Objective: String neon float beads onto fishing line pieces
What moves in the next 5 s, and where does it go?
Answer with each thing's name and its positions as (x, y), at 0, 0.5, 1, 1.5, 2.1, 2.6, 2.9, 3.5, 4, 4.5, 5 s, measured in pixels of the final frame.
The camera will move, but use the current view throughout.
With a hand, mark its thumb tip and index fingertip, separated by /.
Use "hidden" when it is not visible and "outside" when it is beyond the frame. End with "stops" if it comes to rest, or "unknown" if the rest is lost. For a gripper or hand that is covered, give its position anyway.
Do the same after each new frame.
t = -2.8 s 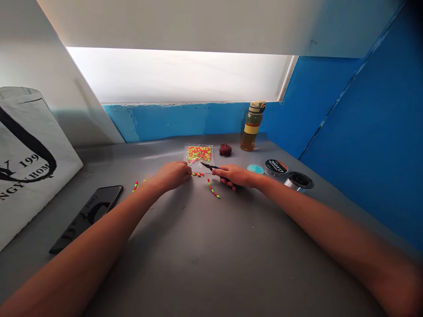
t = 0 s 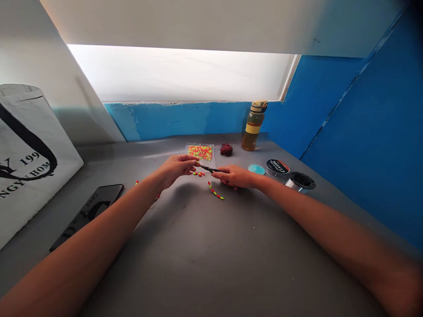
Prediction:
blue-handled pliers: (215, 171) (216, 171) (215, 171) (216, 171) (216, 172) (215, 172) (215, 172) (220, 174) (216, 201) (209, 195) (209, 195)
line strung with neon beads: (214, 191) (214, 191) (214, 191) (214, 191) (211, 192) (211, 192) (212, 192) (212, 191) (206, 186) (210, 187) (213, 190)
right hand: (213, 175)/(217, 181) (213, 175)/(216, 180) (213, 175)/(217, 180) (213, 175)/(216, 180) (212, 176)/(215, 181) (212, 176)/(219, 183) (212, 177)/(219, 183) (216, 178)/(219, 181) (219, 218)/(211, 199) (214, 196)/(215, 199) (209, 177)/(201, 170)

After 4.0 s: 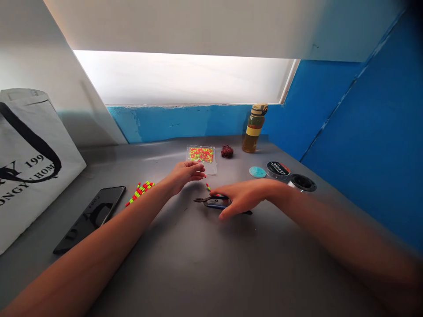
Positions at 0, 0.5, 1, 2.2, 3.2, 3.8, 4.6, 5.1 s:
blue-handled pliers: (218, 203) (211, 197) stops
left hand: (205, 165)/(203, 168) (206, 162)/(205, 165) (206, 160)/(207, 163) (213, 178)/(214, 177) (216, 183)/(214, 185) (216, 183)/(214, 185) (214, 182)/(219, 174) (214, 184)/(219, 177)
right hand: (221, 220)/(213, 201) (216, 199)/(217, 201) (212, 179)/(203, 172) (211, 187)/(212, 184) (216, 182)/(215, 180) stops

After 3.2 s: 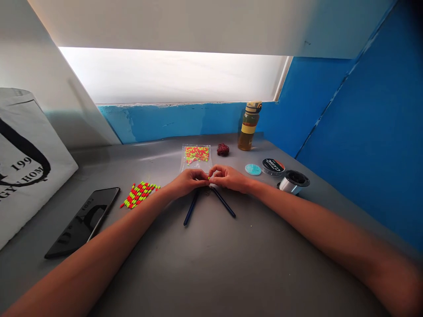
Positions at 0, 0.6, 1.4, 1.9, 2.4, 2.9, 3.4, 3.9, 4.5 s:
left hand: (212, 182)/(210, 183) (211, 182)/(210, 184) (210, 181)/(214, 173) (210, 183)/(215, 175) (210, 184)/(214, 178) (209, 185)/(213, 179) (209, 187)/(212, 181) (210, 182)/(211, 178) (205, 170)/(205, 169)
right hand: (212, 181)/(211, 179) (209, 180)/(210, 180) (210, 180)/(210, 181) (209, 181)/(210, 182) (209, 183)/(211, 183) (209, 185)/(210, 185) (209, 187)/(210, 187) (208, 180)/(209, 181) (207, 176)/(210, 183)

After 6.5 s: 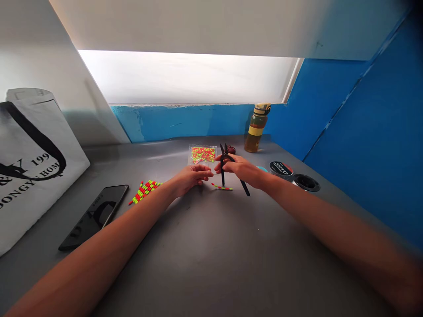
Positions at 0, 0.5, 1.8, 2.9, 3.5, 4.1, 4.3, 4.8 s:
blue-handled pliers: (227, 165) (228, 170) (227, 177) (228, 177) (230, 175) stops
left hand: (213, 174)/(212, 172) (213, 174)/(211, 173) (214, 173)/(212, 176) stops
right hand: (223, 167)/(216, 164) (220, 172)/(221, 173) (221, 179)/(225, 184) (222, 179)/(225, 184) (222, 177)/(224, 181) (222, 178)/(224, 182) (220, 178)/(226, 181) (215, 169)/(225, 178)

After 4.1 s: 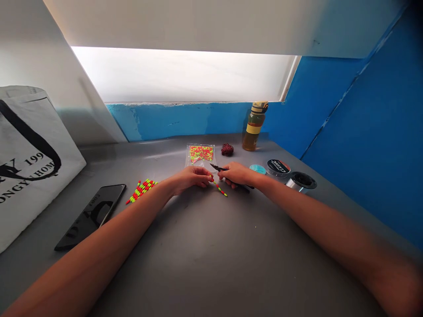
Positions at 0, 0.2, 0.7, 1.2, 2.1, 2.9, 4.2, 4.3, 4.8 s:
blue-handled pliers: (227, 173) (225, 174) (227, 172) (209, 207) (206, 212) stops
line strung with neon beads: (219, 188) (220, 188) (218, 186) (211, 176) (203, 175) (194, 174) (207, 177) stops
left hand: (213, 179)/(213, 178) (214, 178)/(213, 178) (212, 177)/(212, 176) (210, 173)/(209, 173) (202, 157)/(202, 158) (194, 162)/(194, 161) (205, 164)/(209, 165) stops
right hand: (220, 176)/(222, 180) (218, 176)/(224, 180) (213, 167)/(223, 176) (205, 198)/(210, 198) (277, 180)/(266, 167) (287, 181)/(274, 173) (210, 177)/(207, 180) (209, 178)/(206, 181) (211, 181)/(207, 183)

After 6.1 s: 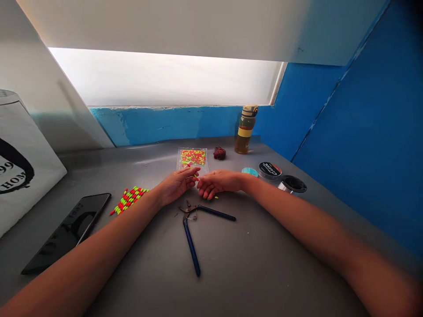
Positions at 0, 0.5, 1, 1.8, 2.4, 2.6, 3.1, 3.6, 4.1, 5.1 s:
line strung with neon beads: (211, 194) (216, 194) (214, 195) (216, 195) (217, 192) (217, 190) (214, 193) (213, 196) (220, 195) (216, 191)
left hand: (197, 170)/(201, 169) (200, 172)/(204, 174) (194, 168)/(197, 167) (199, 171)/(204, 172) (200, 173)/(204, 178) (196, 168)/(200, 171) (193, 166)/(198, 169) (193, 167)/(200, 169) (201, 173)/(201, 182) (195, 168)/(198, 169)
right hand: (201, 180)/(200, 190) (202, 184)/(200, 186) (208, 192)/(206, 196) (200, 177)/(199, 184) (201, 183)/(201, 184) (202, 185)/(204, 186) (208, 193)/(208, 193) (205, 193)/(203, 194) (201, 177)/(203, 181) (203, 184)/(205, 185)

